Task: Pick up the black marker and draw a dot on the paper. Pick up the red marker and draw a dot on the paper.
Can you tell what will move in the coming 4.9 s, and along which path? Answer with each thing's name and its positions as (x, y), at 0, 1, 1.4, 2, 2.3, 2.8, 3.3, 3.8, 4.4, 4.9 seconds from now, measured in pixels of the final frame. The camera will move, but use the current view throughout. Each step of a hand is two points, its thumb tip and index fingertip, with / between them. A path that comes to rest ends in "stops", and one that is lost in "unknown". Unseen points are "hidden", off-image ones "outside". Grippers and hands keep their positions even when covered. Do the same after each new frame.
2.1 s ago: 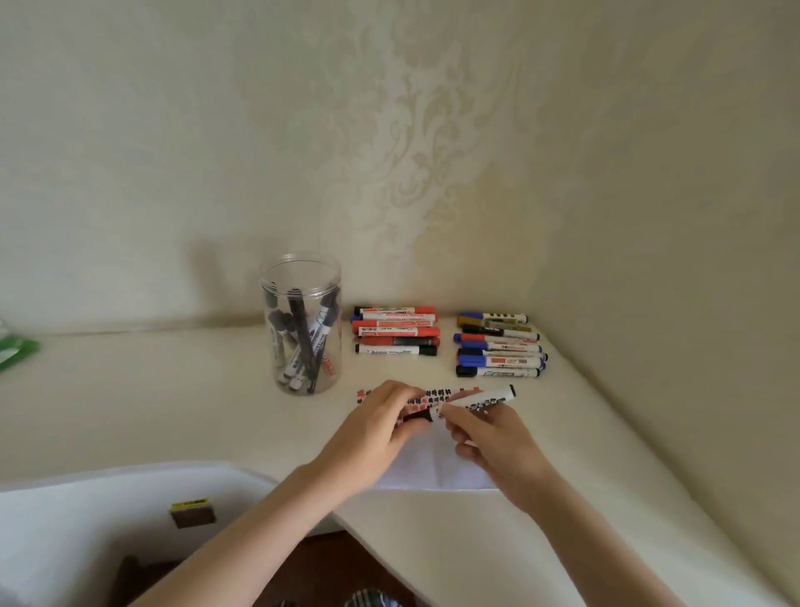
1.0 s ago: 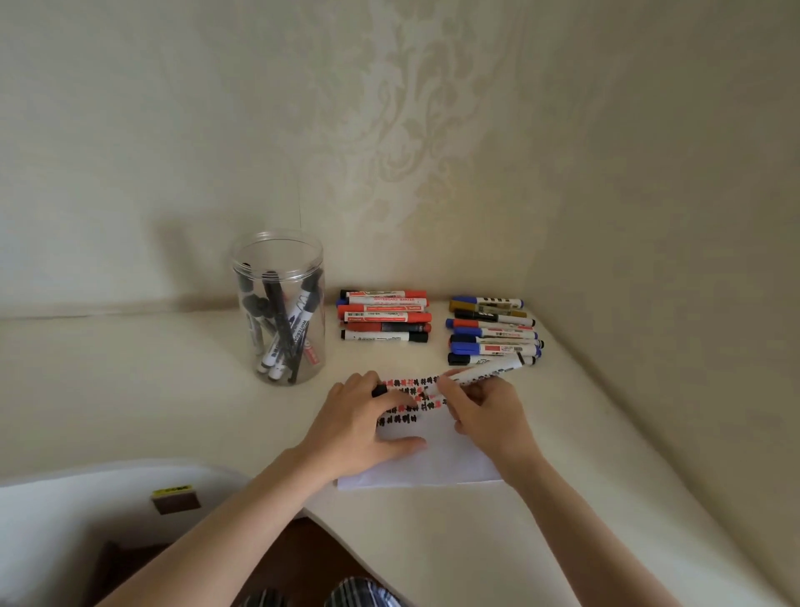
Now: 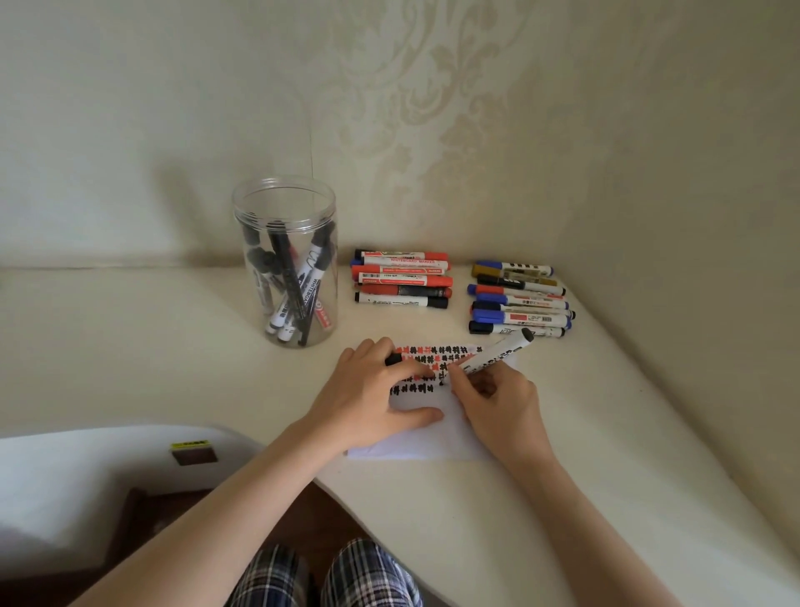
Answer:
white marker with black cap: (492, 353) (491, 354) (502, 337) (455, 331) (432, 336) (421, 339) (419, 343) (517, 308) (524, 304) (530, 301)
left hand: (443, 409)/(431, 370) (441, 410)/(430, 365) (396, 363)/(407, 351) (399, 366)/(402, 354) (399, 363)/(399, 351) (394, 360)/(397, 353) (389, 357)/(392, 342) (403, 377)/(406, 352) (405, 374)/(409, 360) (400, 369)/(403, 357)
right hand: (453, 367)/(464, 389) (453, 368)/(467, 393) (461, 350)/(465, 371) (424, 339)/(425, 363) (416, 343)/(416, 361) (401, 341)/(408, 365) (454, 335)/(452, 340) (514, 314)/(516, 303) (475, 277)/(471, 260) (411, 285)/(412, 262)

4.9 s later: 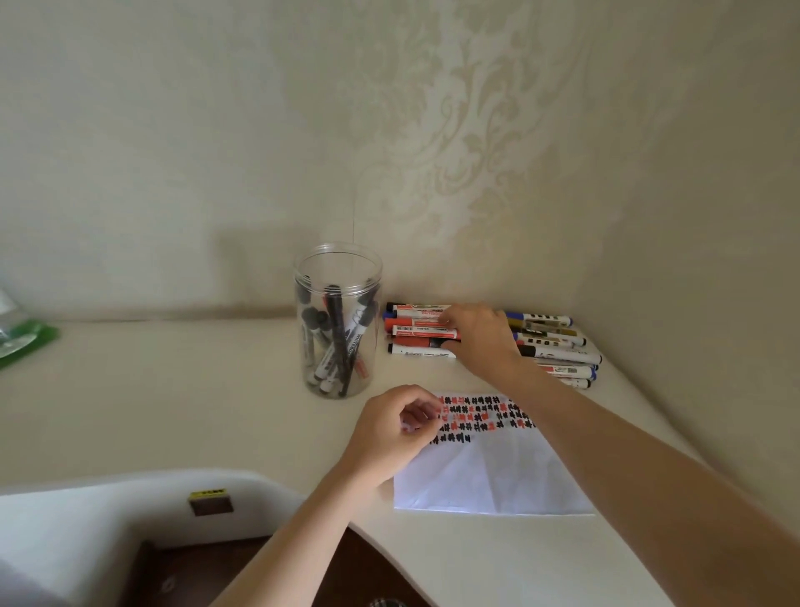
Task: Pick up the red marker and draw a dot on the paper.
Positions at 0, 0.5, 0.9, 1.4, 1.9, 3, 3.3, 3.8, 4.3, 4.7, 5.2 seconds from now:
white marker with red cap: (431, 332) (504, 354) (481, 398) (486, 405) (575, 404) (522, 404) (524, 404) (521, 405) (522, 406) (542, 390) (504, 401)
left hand: (437, 420)/(441, 409) (449, 414)/(441, 393) (455, 414)/(457, 402) (458, 421)/(463, 420) (485, 478)/(475, 422) (485, 477)/(469, 425) (484, 476)/(469, 424) (485, 478)/(469, 424) (483, 478)/(470, 419) (431, 397)/(443, 383) (431, 411)/(434, 401)
right hand: (441, 336)/(441, 315) (482, 358)/(483, 365) (456, 394)/(449, 415) (461, 400)/(464, 438) (532, 402)/(531, 401) (489, 415)/(490, 422) (490, 416)/(492, 423) (489, 415)/(490, 423) (492, 413)/(493, 423) (506, 387)/(501, 403) (487, 387)/(489, 423)

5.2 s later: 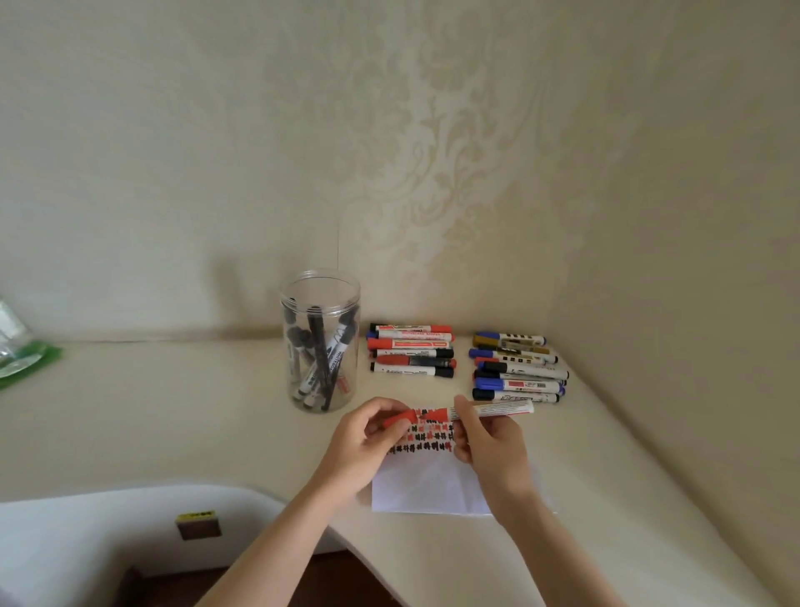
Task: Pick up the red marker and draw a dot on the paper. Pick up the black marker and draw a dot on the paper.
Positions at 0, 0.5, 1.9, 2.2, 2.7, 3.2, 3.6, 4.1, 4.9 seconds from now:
white marker with red cap: (472, 412) (445, 414) (309, 247) (331, 284) (326, 309) (322, 334) stops
black-barrelled marker with red cap: (415, 360) (415, 360) (415, 360) (415, 360) (414, 359) (418, 363) (451, 384) (457, 413) (524, 413)
left hand: (406, 422)/(409, 413) (408, 426)/(410, 415) (294, 233)/(268, 186) (325, 280)/(334, 252) (360, 264)/(363, 265) (396, 398)/(406, 371) (440, 396)/(441, 381) (437, 425)/(445, 427) (461, 465)/(444, 430)
right hand: (456, 398)/(456, 431) (422, 409)/(421, 430) (389, 349)/(385, 354) (418, 371)/(418, 370) (427, 358)/(427, 340) (426, 367)/(431, 350) (448, 386)/(451, 382) (447, 406)/(438, 429) (504, 407)/(498, 404)

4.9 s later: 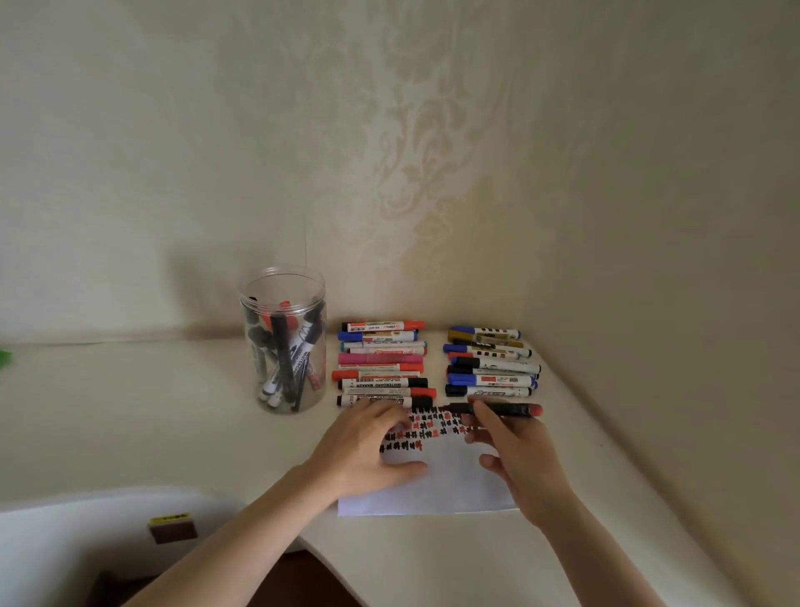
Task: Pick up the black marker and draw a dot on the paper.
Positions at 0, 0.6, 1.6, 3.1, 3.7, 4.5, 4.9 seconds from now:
black-barrelled marker with red cap: (492, 409) (473, 410) (461, 412) (473, 406) (440, 399) (400, 406) (397, 406)
left hand: (430, 463)/(415, 428) (428, 464)/(419, 424) (426, 464)/(420, 428) (386, 424)/(396, 407) (386, 421)/(383, 408) (380, 411)/(386, 404) (383, 416)/(382, 399)
right hand: (473, 404)/(467, 401) (445, 415)/(446, 421) (438, 422)/(438, 425) (449, 411)/(447, 411) (427, 393)/(419, 405) (400, 394)/(393, 416) (418, 407)/(419, 398)

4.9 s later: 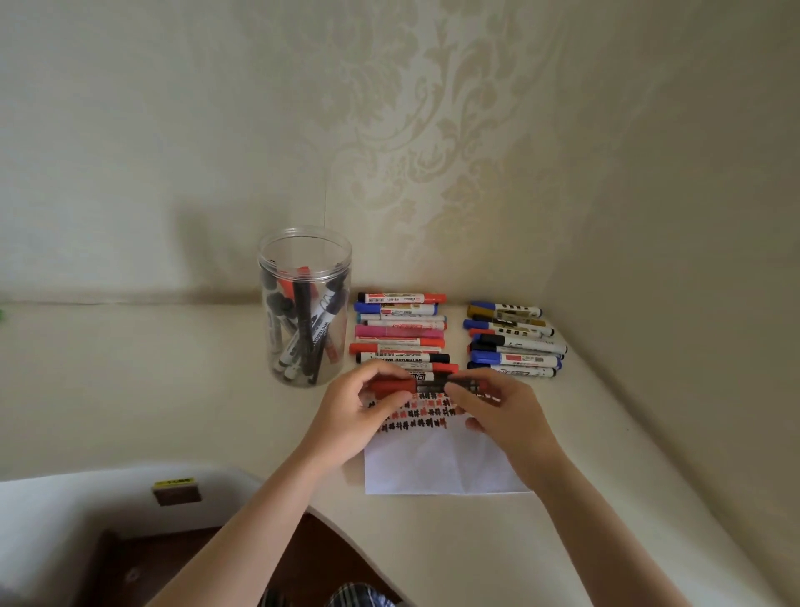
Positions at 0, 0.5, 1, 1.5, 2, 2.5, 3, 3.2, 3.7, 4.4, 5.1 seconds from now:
black-barrelled marker with red cap: (429, 386) (511, 344) (508, 331) stops
white marker with black cap: (409, 376) (409, 376) (409, 376) (404, 376) (503, 371) (475, 384) (476, 397) (480, 406) (525, 391) (505, 391) (501, 392)
left hand: (408, 394)/(408, 377) (405, 403)/(409, 385) (388, 383)/(393, 365) (399, 383)/(404, 367) (409, 379)/(396, 355) (446, 398)/(453, 391) (455, 412)/(454, 415) (461, 424)/(460, 423) (456, 444)/(450, 402) stops
right hand: (447, 386)/(447, 376) (517, 352)/(518, 342) (521, 330)/(514, 314) (410, 384)/(408, 360) (485, 370)/(484, 380) (453, 381)/(449, 404) (461, 390)/(459, 423) (471, 401)/(457, 410) (492, 389)/(490, 397) (465, 400)/(471, 408) (462, 407)/(467, 413)

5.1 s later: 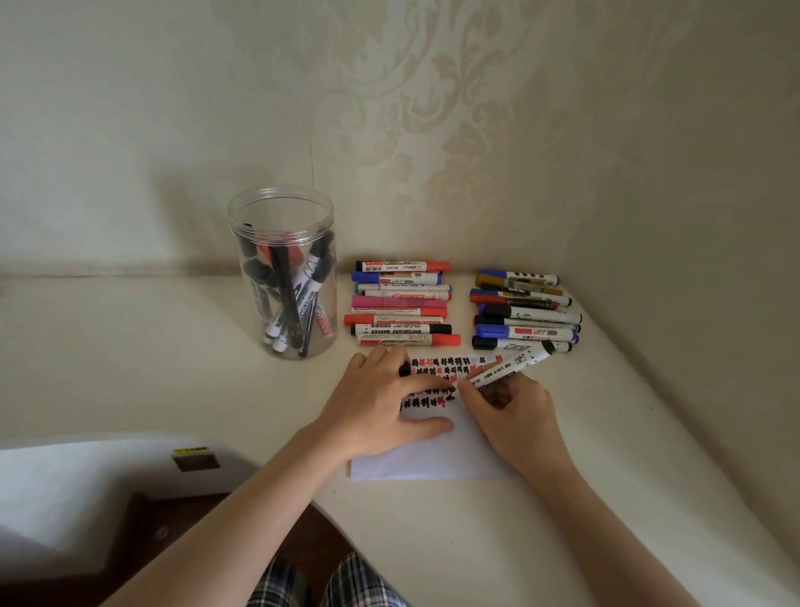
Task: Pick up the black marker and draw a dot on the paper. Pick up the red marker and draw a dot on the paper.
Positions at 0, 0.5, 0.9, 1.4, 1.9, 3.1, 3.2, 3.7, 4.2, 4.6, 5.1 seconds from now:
white marker with black cap: (505, 367) (503, 369) (505, 367) (522, 359) (500, 358) (445, 360) (433, 358) (353, 363) (221, 126) (292, 287) (292, 287)
left hand: (450, 418)/(446, 376) (450, 419)/(448, 375) (449, 420)/(448, 370) (396, 382)/(416, 363) (401, 382)/(401, 362) (397, 379)/(397, 355) (385, 377)/(384, 349) (357, 347)/(320, 292) (238, 119)/(183, 45) (298, 174)/(277, 203) (409, 371)/(405, 362)
right hand: (461, 383)/(466, 388) (461, 382)/(468, 391) (466, 380)/(471, 389) (475, 364)/(478, 379) (450, 354)/(441, 374) (412, 354)/(411, 376) (430, 346)/(431, 369) (350, 387)/(359, 374) (380, 323)/(375, 325) (418, 343)/(412, 342) (429, 336)/(420, 319)

